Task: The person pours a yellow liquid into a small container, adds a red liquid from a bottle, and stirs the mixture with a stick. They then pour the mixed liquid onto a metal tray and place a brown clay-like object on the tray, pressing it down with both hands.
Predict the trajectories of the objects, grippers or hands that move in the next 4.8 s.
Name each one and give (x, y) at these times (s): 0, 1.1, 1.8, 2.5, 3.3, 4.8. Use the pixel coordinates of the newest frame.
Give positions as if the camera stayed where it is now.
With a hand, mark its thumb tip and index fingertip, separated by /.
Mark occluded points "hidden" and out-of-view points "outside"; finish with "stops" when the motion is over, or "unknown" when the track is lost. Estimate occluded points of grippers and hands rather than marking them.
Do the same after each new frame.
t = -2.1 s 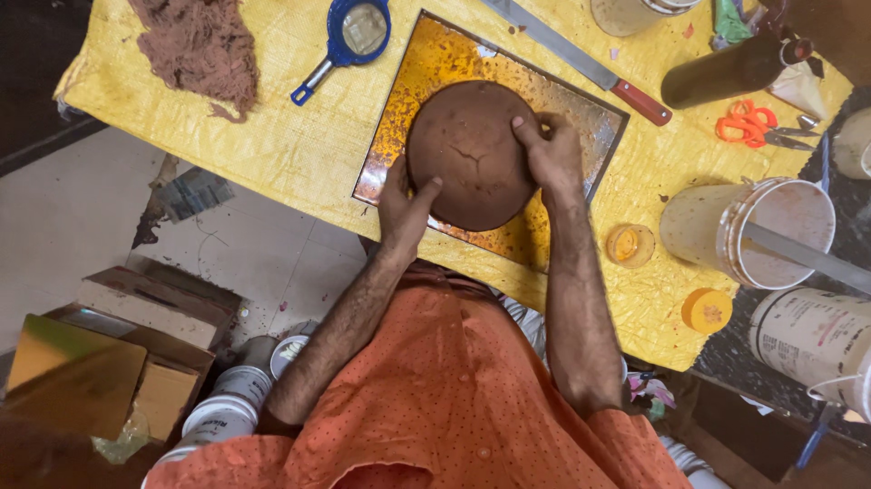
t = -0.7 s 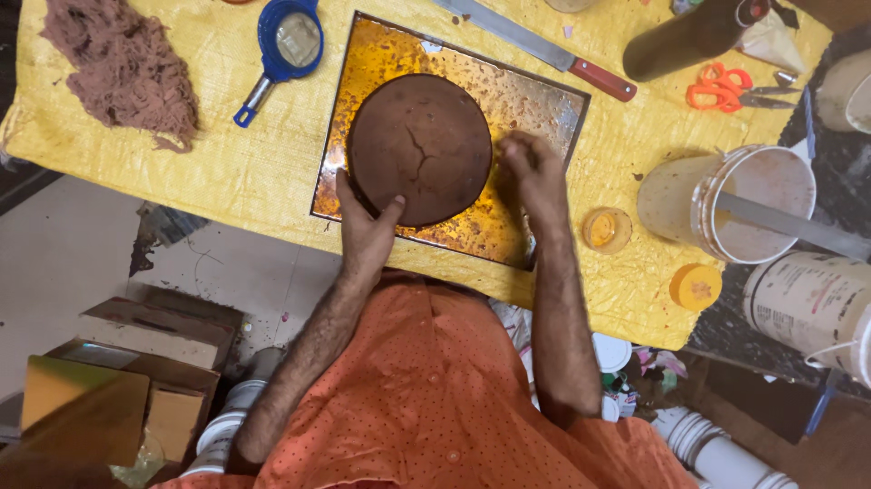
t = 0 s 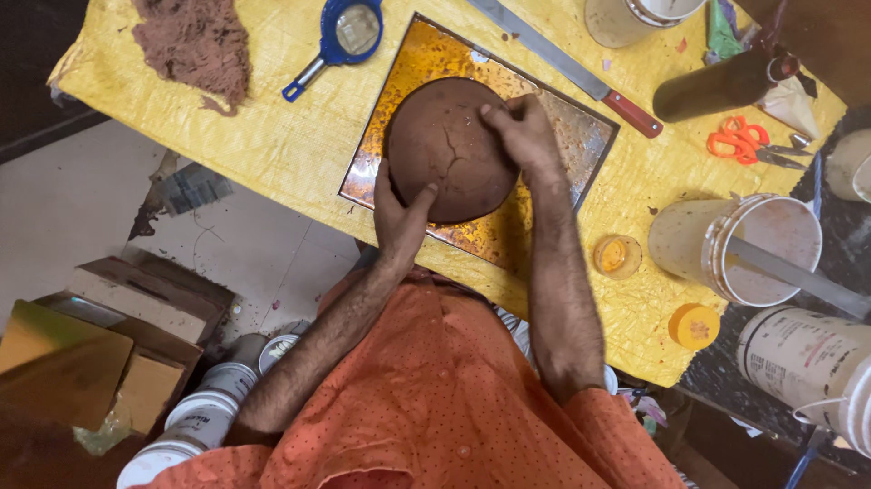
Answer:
round brown cake-like disc: (452, 149) (450, 147) (450, 151) (451, 151) (447, 125) (448, 138)
left hand: (434, 187)/(387, 160) (421, 169)/(377, 129) (439, 190)/(379, 142) (421, 160)/(380, 134) (411, 160)/(368, 110) (434, 192)/(376, 148)
right hand: (483, 106)/(506, 103) (537, 172)/(550, 154) (512, 127)/(520, 126) (504, 129)/(521, 114) (532, 224)/(538, 210) (484, 104)/(513, 101)

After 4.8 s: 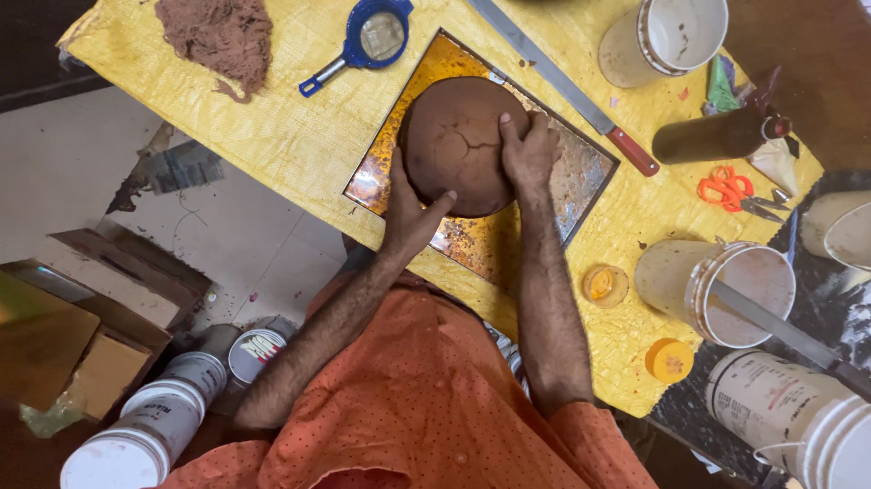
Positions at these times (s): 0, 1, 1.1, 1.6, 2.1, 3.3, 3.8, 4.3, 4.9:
round brown cake-like disc: (467, 147) (476, 155) (470, 159) (457, 156) (454, 152) (469, 131) (461, 165) (466, 162) (459, 161)
left hand: (450, 197)/(396, 149) (463, 127)/(421, 68) (466, 131)/(427, 71) (445, 200)/(398, 145) (442, 206)/(400, 157) (440, 106)/(400, 76) (432, 141)/(390, 95) (440, 187)/(396, 137) (434, 189)/(395, 146)
right hand: (504, 118)/(530, 119) (527, 184)/(523, 179) (521, 193)/(516, 182) (527, 183)/(571, 164) (519, 116)/(529, 115) (516, 146)/(537, 122) (533, 189)/(546, 175) (522, 150)/(546, 135) (497, 145)/(519, 146)

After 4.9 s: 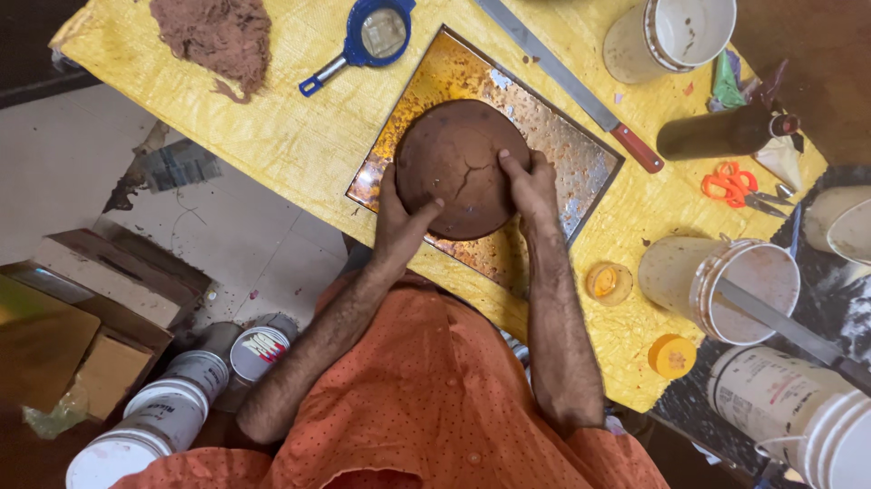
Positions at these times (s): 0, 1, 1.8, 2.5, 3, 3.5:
round brown cake-like disc: (463, 170) (469, 157) (481, 151) stops
left hand: (440, 204)/(399, 159) (461, 135)/(421, 82) (499, 244)/(512, 180) (693, 311)/(700, 264) (747, 323)/(789, 296) (548, 253)/(558, 208)
right hand: (503, 156)/(524, 154) (513, 189)/(525, 167) (536, 172)/(570, 159) (801, 320)/(812, 311) (751, 350)/(786, 337) (685, 295)/(757, 301)

